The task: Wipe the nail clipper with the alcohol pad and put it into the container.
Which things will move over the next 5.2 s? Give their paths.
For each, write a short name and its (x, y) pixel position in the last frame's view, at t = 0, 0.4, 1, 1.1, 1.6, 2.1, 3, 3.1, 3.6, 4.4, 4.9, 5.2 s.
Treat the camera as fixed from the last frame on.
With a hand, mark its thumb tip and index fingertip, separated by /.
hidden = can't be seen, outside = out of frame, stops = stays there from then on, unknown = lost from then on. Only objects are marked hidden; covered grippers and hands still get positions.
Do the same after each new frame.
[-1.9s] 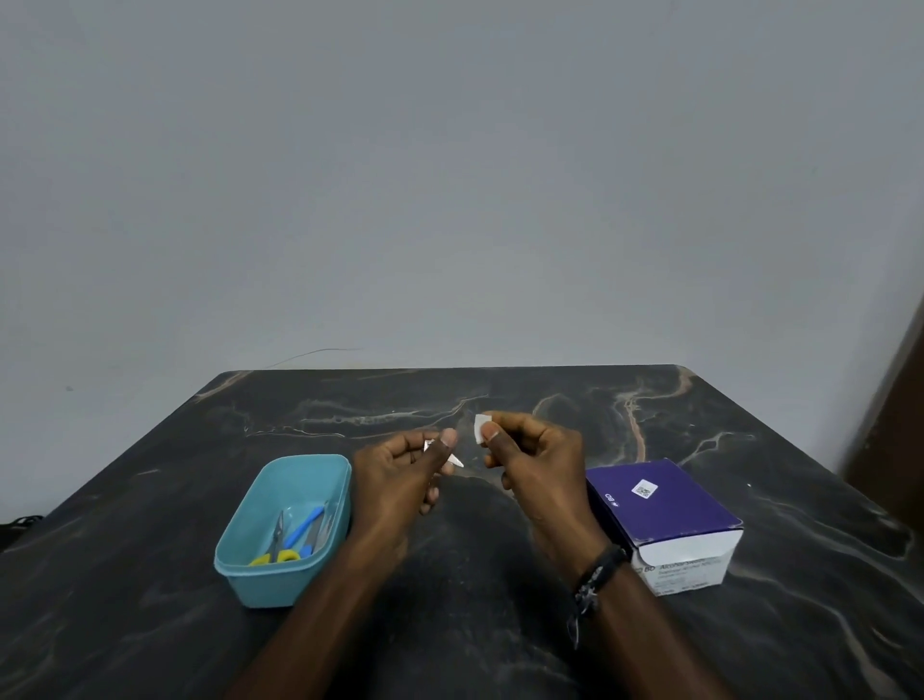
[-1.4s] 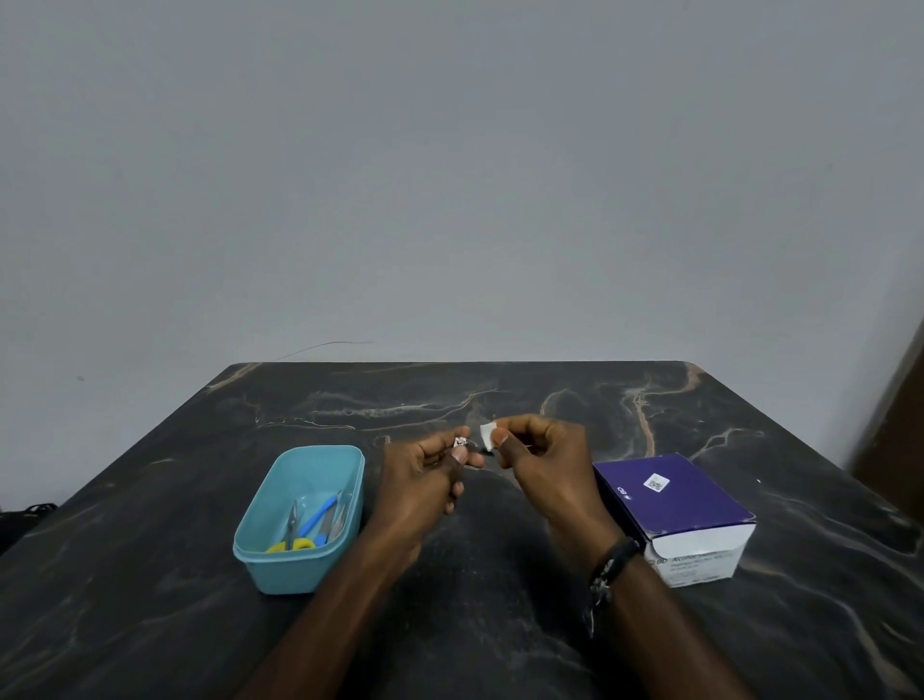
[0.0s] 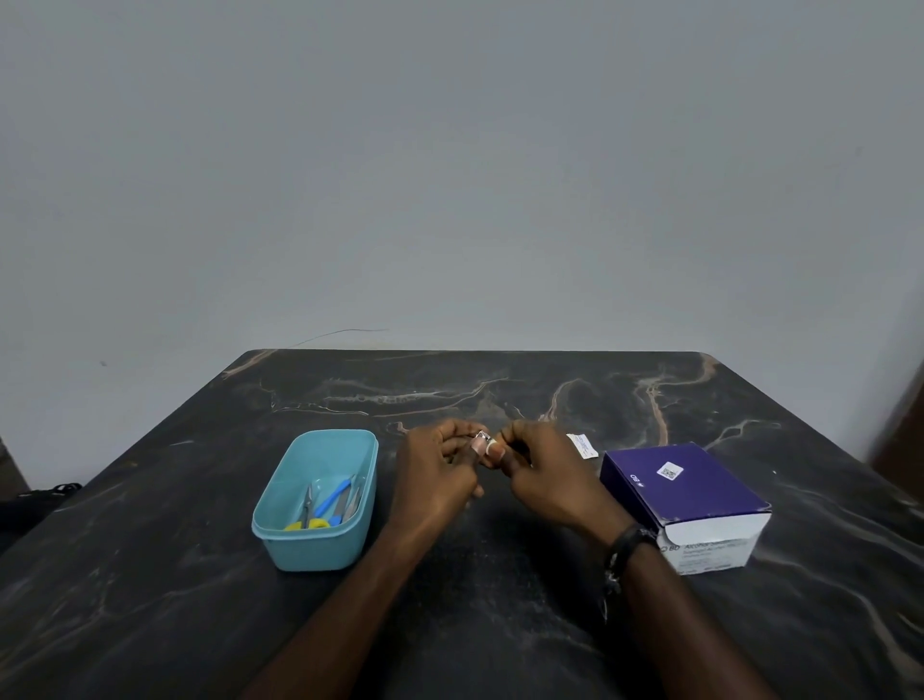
white alcohol pad: (489, 446) (491, 444) (488, 448) (489, 446) (487, 445) (491, 448) (503, 448) (507, 441) (536, 401) (486, 440) stops
left hand: (478, 442)/(487, 434) (481, 444)/(484, 428) (479, 448)/(480, 428) (473, 437)/(475, 421) (477, 441)/(478, 424) (485, 447)/(486, 428) (483, 450)/(505, 444) (485, 454)/(505, 455) (478, 440)/(485, 434) (468, 421)/(476, 418) stops
right hand: (491, 447)/(493, 464) (490, 442)/(492, 461) (487, 445)/(495, 464) (490, 444)/(495, 466) (489, 442)/(488, 458) (491, 442)/(487, 456) (501, 444)/(502, 460) (506, 438)/(505, 452) (537, 395)/(536, 398) (496, 436)/(485, 446) stops

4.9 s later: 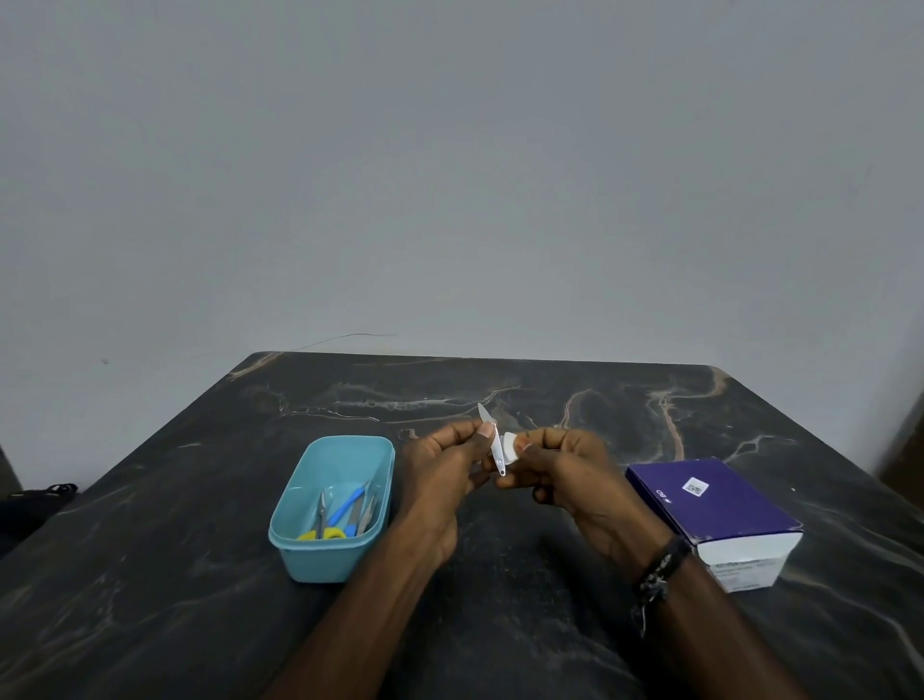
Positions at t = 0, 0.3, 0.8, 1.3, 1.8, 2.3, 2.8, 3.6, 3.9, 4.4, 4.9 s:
white alcohol pad: (508, 447) (510, 447) (507, 447) (510, 447) (507, 448) (503, 452) (500, 457) (495, 465) (492, 468) (496, 459) (503, 453)
right hand: (516, 443)/(502, 449) (517, 444)/(503, 451) (516, 447)/(500, 452) (517, 445)/(501, 451) (514, 445)/(499, 452) (510, 447)/(496, 456) (492, 459)/(484, 473) (483, 471)/(479, 486) (484, 477)/(479, 491) (487, 466)/(481, 483) (489, 461)/(487, 481)

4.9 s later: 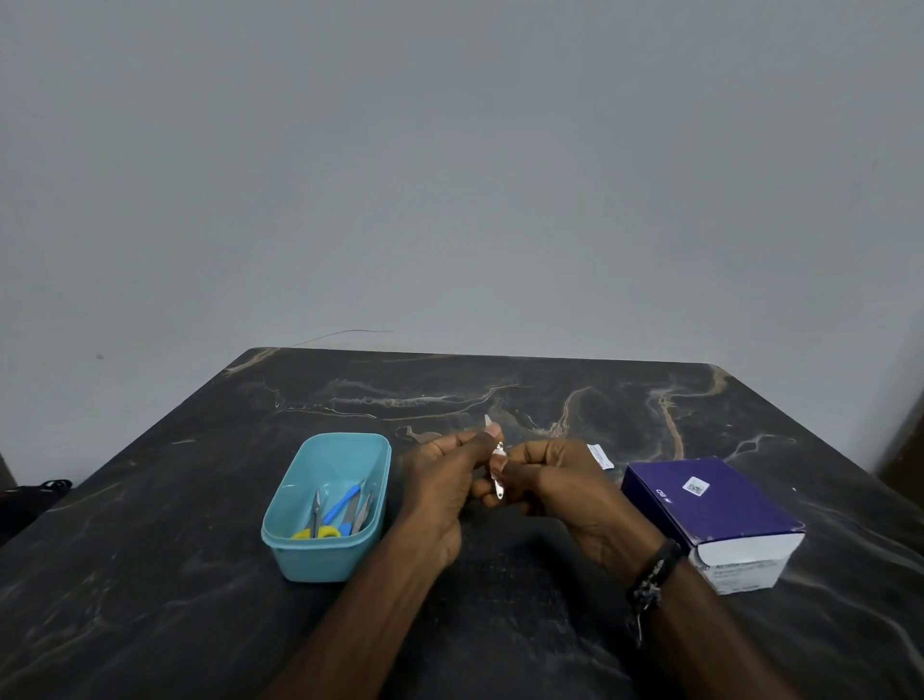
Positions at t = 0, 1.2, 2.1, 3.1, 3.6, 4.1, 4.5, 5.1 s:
white alcohol pad: (501, 452) (495, 464) (506, 452) (489, 478) (495, 467) stops
left hand: (499, 429)/(501, 442) (498, 426)/(496, 445) (504, 431)/(505, 447) (508, 428)/(499, 434) (507, 427)/(511, 437) (500, 421)/(508, 435) (485, 408)/(486, 420) (473, 402)/(482, 414)
right hand: (487, 459)/(484, 480) (483, 471)/(477, 487) (492, 457)/(485, 478) (486, 470)/(472, 486) (494, 466)/(476, 480) (486, 467)/(471, 486) (499, 457)/(484, 474) (497, 431)/(476, 462)

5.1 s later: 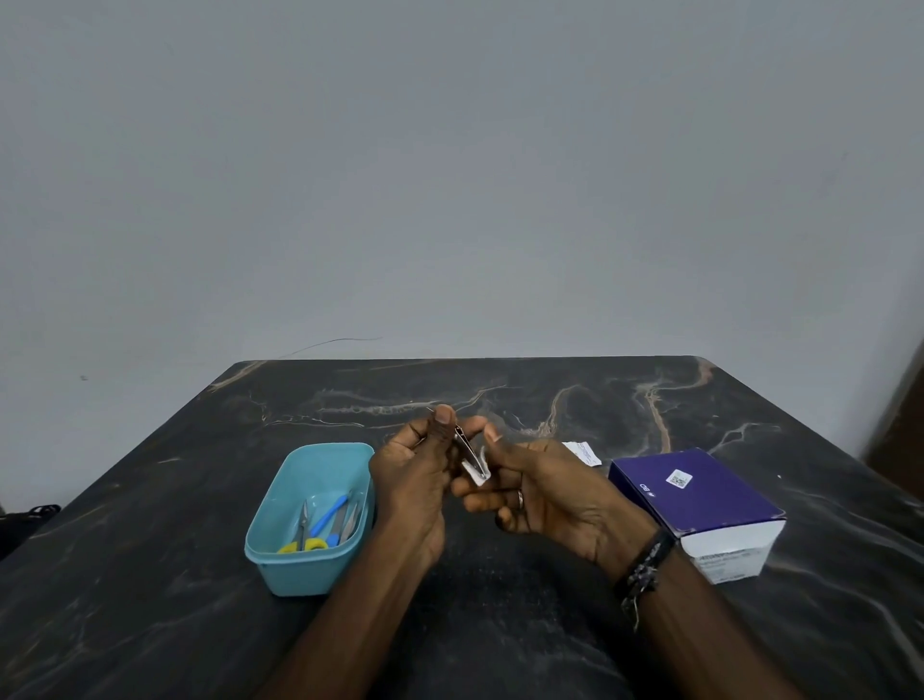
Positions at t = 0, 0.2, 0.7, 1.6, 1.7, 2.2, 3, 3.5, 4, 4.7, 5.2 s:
silver nail clipper: (468, 449) (473, 452) (466, 455) (496, 470) (498, 469) (493, 467) (492, 471) (491, 470) (508, 454) (488, 446) (486, 447)
white alcohol pad: (476, 472) (479, 478) (506, 430) (503, 435) (504, 434) (500, 434) (493, 436) (495, 437) (523, 424) (501, 438) (499, 456)
left hand: (453, 406)/(463, 418) (461, 410)/(473, 425) (457, 407)/(461, 427) (507, 448)/(497, 425) (507, 448)/(496, 428) (506, 446)/(502, 438) (507, 443)/(494, 443) (506, 444)/(493, 444) (508, 470)/(504, 434) (478, 436)/(491, 426) (476, 443)/(490, 430)
right hand: (478, 435)/(459, 466) (480, 457)/(461, 468) (517, 423)/(503, 422) (514, 425)/(500, 421) (512, 427)/(498, 422) (505, 424)/(498, 426) (498, 438)/(497, 432) (494, 440)/(498, 433) (522, 425)/(524, 420) (506, 444)/(505, 438) (506, 448)/(494, 448)

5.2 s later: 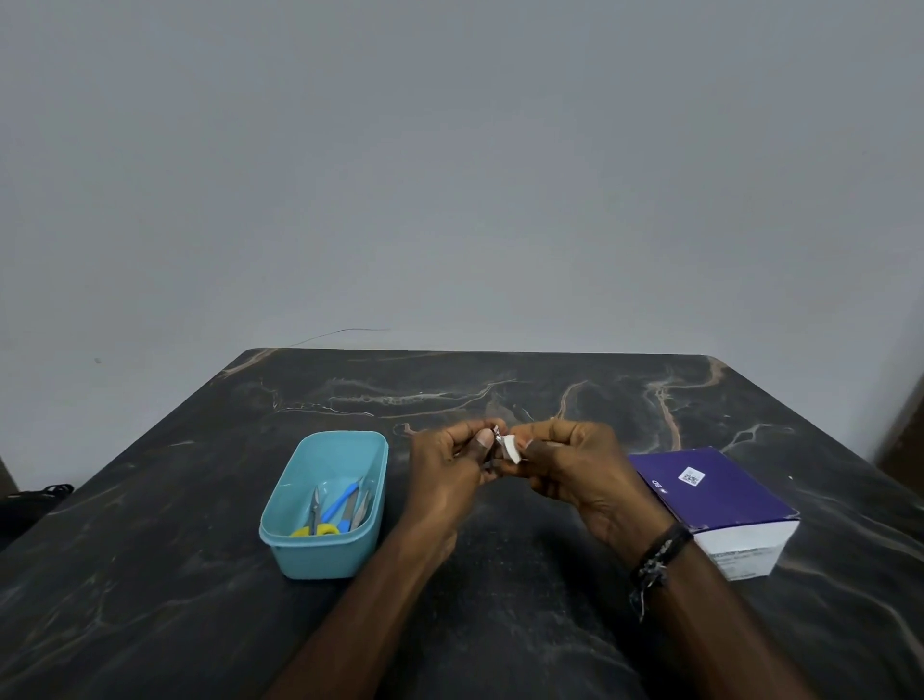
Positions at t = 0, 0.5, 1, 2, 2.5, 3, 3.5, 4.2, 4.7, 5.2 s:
silver nail clipper: (498, 439) (502, 441) (502, 448) (476, 448) (496, 454) (495, 454) (497, 456) (493, 456) (487, 456) (489, 447)
left hand: (488, 435)/(503, 423) (494, 435)/(513, 430) (490, 436)/(500, 442) (459, 433)/(474, 436) (491, 439)/(490, 442) (489, 433)/(494, 431) (486, 430)/(501, 432) (483, 433)/(502, 435) stops
right hand: (518, 441)/(507, 440) (504, 446)/(507, 434) (511, 453)/(524, 429) (532, 450)/(506, 420) (522, 441)/(512, 433) (521, 433)/(515, 437) (517, 438)/(509, 443) (515, 447)/(501, 449) (505, 445)/(507, 429) (486, 463)/(501, 463)

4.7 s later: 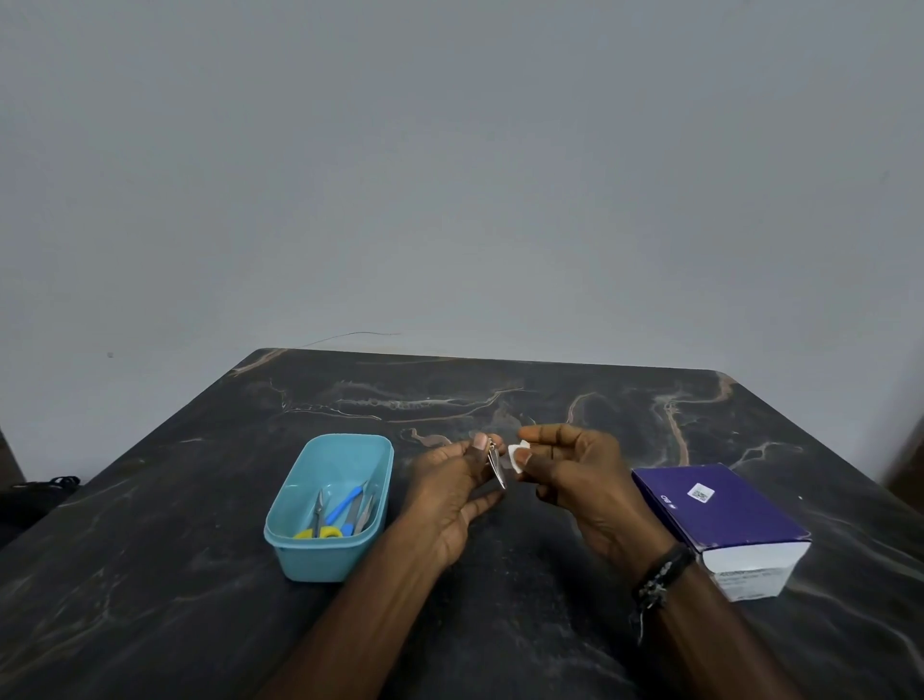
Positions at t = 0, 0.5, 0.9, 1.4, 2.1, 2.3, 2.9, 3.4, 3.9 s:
silver nail clipper: (495, 465) (497, 456) (501, 458) (497, 459) (507, 468) (500, 454) (501, 458) (474, 415) (345, 439)
white alcohol pad: (517, 455) (513, 461) (504, 468) (503, 469) (505, 467) (498, 478) (500, 471) (492, 475) (525, 435)
left hand: (487, 439)/(502, 445) (491, 440)/(508, 448) (500, 441)/(513, 447) (496, 438)/(510, 445) (506, 440)/(521, 447) (498, 432)/(509, 442) (508, 433)/(508, 439) (477, 373)/(471, 378) (340, 455)/(358, 440)
right hand: (514, 454)/(516, 438) (495, 471)/(509, 472) (510, 452)/(513, 470) (509, 463)/(504, 461) (501, 459)/(490, 480) (491, 472)/(484, 492) (501, 458)/(491, 471) (486, 471)/(486, 484) (529, 427)/(515, 440)

